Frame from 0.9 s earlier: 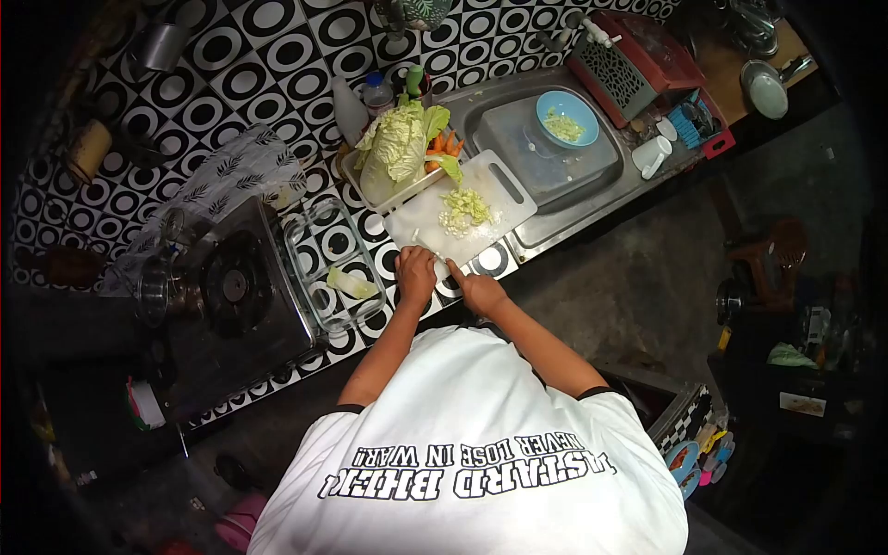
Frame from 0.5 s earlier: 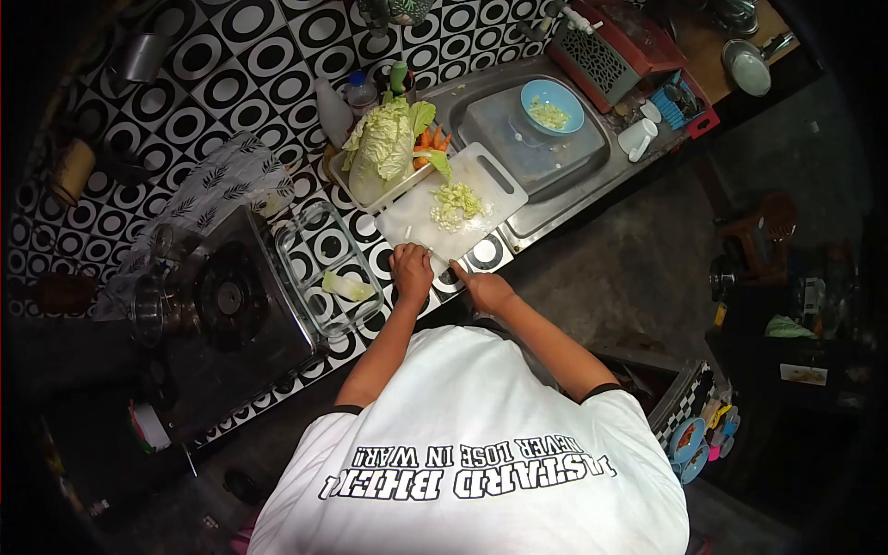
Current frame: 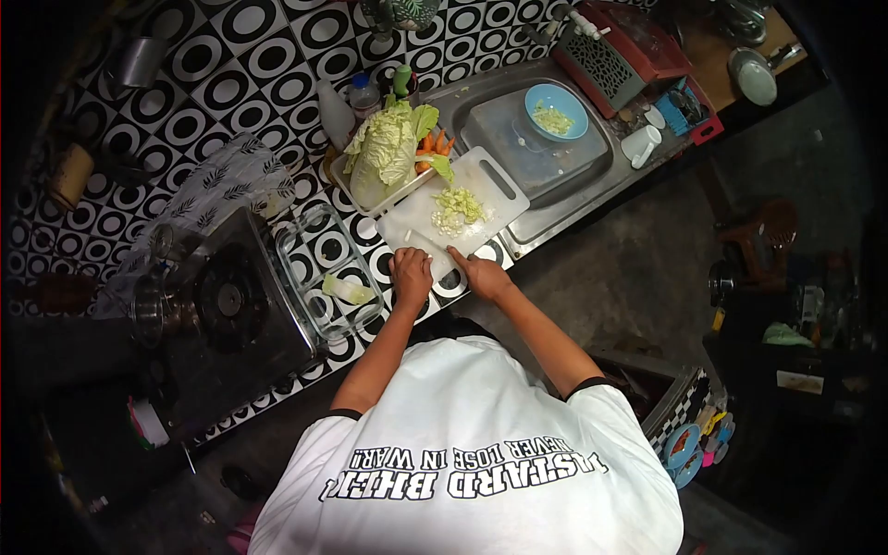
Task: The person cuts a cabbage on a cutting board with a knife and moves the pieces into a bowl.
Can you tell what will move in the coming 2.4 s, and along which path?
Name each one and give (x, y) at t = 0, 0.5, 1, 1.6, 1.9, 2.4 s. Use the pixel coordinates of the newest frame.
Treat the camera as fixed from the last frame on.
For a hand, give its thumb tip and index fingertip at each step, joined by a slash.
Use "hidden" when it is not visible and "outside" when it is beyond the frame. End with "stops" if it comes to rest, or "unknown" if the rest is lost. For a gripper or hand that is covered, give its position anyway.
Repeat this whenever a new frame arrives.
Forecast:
kitchen knife: (433, 243) (444, 255) (453, 245) (449, 252) (447, 253) (445, 259)
right hand: (471, 274)/(449, 246) (481, 281)/(463, 257) (485, 271)/(470, 251) (478, 278)/(467, 260) (471, 279)/(463, 262) (466, 281)/(468, 268)

